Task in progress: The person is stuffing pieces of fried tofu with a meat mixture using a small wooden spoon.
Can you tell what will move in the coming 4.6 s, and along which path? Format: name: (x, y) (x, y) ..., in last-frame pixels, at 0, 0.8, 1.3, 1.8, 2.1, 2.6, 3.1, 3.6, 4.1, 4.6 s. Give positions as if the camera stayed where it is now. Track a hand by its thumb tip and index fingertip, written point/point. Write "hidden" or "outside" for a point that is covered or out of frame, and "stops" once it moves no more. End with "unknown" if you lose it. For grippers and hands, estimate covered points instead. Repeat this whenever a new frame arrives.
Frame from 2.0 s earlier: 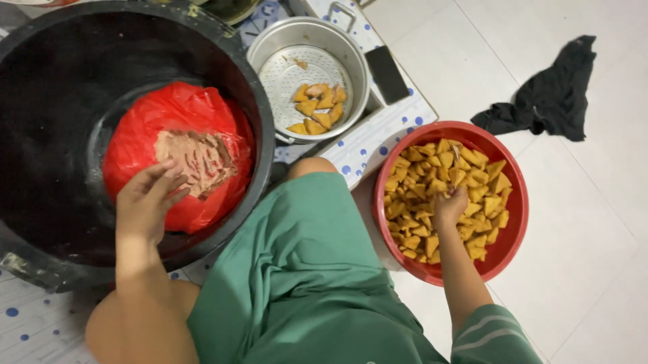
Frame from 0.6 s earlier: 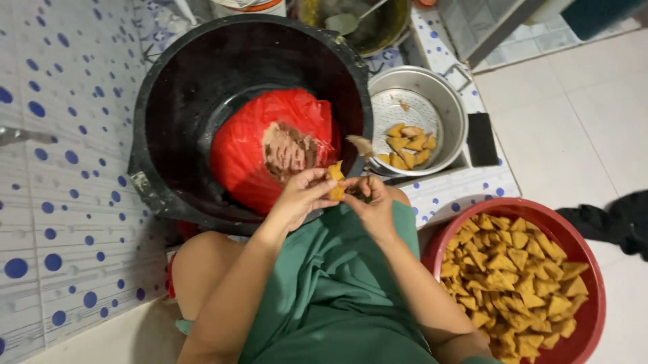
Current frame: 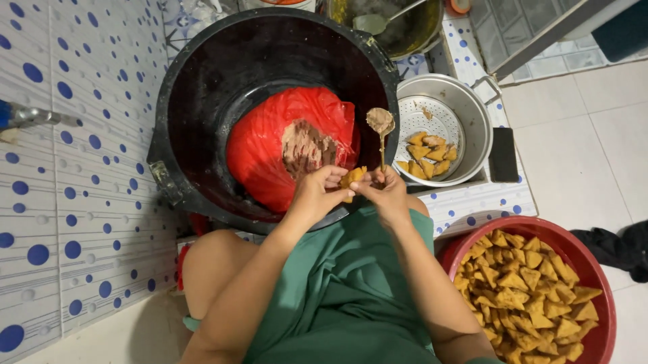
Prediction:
small wooden spoon: (382, 143) (378, 136) (377, 138) (353, 171) (349, 167) (346, 170) (351, 177) (372, 171) (358, 163) (320, 159)
fried tofu triangle: (352, 179) (347, 182) (348, 186) (339, 165) (336, 166) (330, 164) (330, 168) (311, 150) (327, 160) (285, 120)
left hand: (352, 196)/(347, 172) (339, 179)/(339, 169) (343, 183)/(343, 176) (332, 165)/(330, 157) (331, 164)/(328, 158) (323, 162)/(322, 160) (319, 164)/(319, 166) (301, 149)/(301, 150) (321, 162)/(317, 155) (280, 120)/(276, 119)
right hand: (351, 185)/(381, 183) (353, 183)/(379, 175) (353, 184)/(380, 176) (369, 191)/(358, 187) (364, 188)/(358, 174) (359, 191)/(356, 176) (366, 201)/(362, 185) (385, 201)/(379, 188) (380, 182)/(373, 180) (331, 158)/(331, 160)

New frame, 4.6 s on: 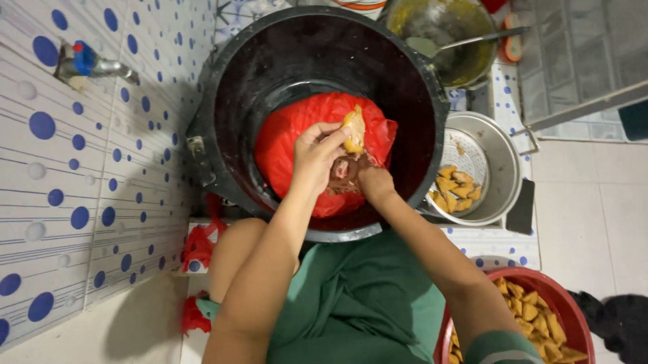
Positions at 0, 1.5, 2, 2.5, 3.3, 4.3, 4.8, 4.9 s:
small wooden spoon: (353, 170) (363, 173) (387, 154) (380, 162) (394, 174) (396, 186) (409, 171) (412, 166)
fried tofu triangle: (353, 130) (347, 122) (353, 137) (355, 147) (339, 132) (368, 155) (371, 164) (371, 167)
left hand: (350, 130)/(343, 127) (342, 119)/(338, 117) (346, 133)/(343, 134) (350, 138)/(345, 143) (328, 128)/(326, 132) (363, 149)/(358, 143) (368, 160)/(368, 152) (370, 165)/(370, 157)
right hand: (365, 171)/(363, 173) (378, 178)/(372, 173) (407, 180)/(398, 163) (397, 194)/(392, 175) (403, 208)/(402, 188) (426, 211)/(414, 199) (431, 193)/(418, 193) (436, 193)/(425, 181)

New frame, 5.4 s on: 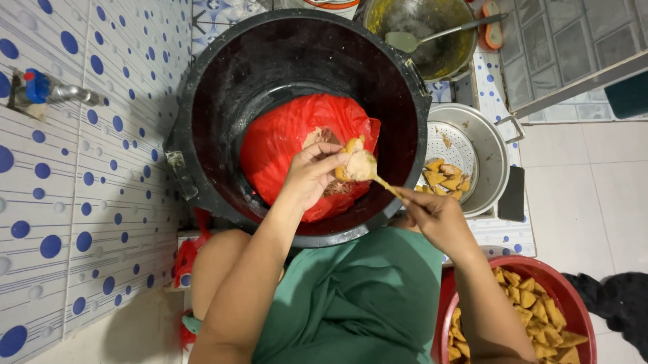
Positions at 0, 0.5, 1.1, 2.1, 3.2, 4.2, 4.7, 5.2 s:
small wooden spoon: (380, 181) (386, 179) (401, 149) (468, 138) (537, 263) (536, 306) (514, 229) (426, 180)
fried tofu triangle: (350, 160) (353, 163) (364, 175) (446, 163) (424, 175) stops
fried tofu triangle: hidden hidden hidden hidden hidden hidden (459, 234) (380, 197)
left hand: (344, 157)/(341, 149) (346, 158)/(346, 151) (359, 166)/(362, 167) (352, 155)/(357, 160) (344, 162)/(345, 162) (353, 174)/(357, 172) (389, 209)/(389, 200) (391, 208)/(387, 185)
right hand: (405, 208)/(393, 195) (416, 203)/(404, 191) (402, 186)/(401, 170) (444, 172)/(456, 158) (502, 270)/(515, 286) (519, 324)/(521, 336) (466, 247)/(477, 260) (393, 205)/(408, 221)

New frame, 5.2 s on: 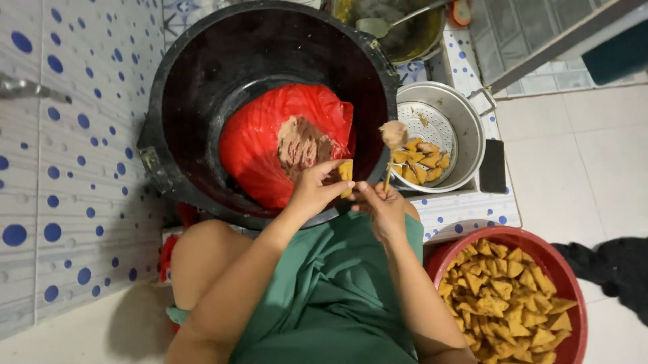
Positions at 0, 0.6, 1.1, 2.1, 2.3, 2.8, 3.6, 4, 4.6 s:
small wooden spoon: (391, 156) (386, 137) (374, 123) (336, 165) (336, 168) (363, 159) (358, 151) (327, 157) hidden
fried tofu triangle: (346, 176) (341, 176) (332, 165) (321, 153) (317, 155) (301, 138) (325, 164) (289, 126) (282, 116)
left hand: (355, 185)/(351, 164) (341, 182)/(341, 165) (324, 159)/(328, 157) (312, 153)/(316, 152) (306, 151)/(309, 152) (292, 140)/(294, 141) (321, 163)/(321, 155) (286, 127)/(285, 124) (278, 117)/(277, 113)
right hand: (361, 184)/(377, 198) (343, 177)/(374, 184) (338, 166)/(367, 172) (347, 188)/(341, 170) (346, 191)/(341, 172) (373, 189)/(362, 175) (374, 170)/(367, 161) (340, 156)/(335, 159) (307, 162)/(310, 163)

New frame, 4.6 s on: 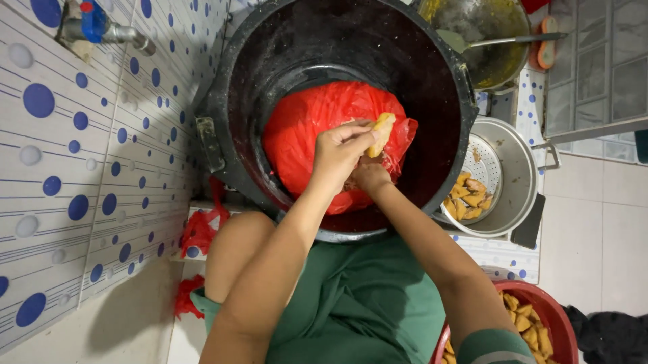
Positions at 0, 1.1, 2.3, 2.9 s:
small wooden spoon: hidden (401, 164) (404, 181) (429, 185)
fried tofu triangle: (380, 133) (368, 127) (381, 146) (396, 156)
left hand: (378, 135)/(373, 127) (366, 125)/(361, 122) (370, 141)/(369, 144) (393, 154)/(387, 148)
right hand: (361, 172)/(361, 172) (420, 177)/(413, 170) (416, 208)/(415, 194) (449, 210)/(441, 197)

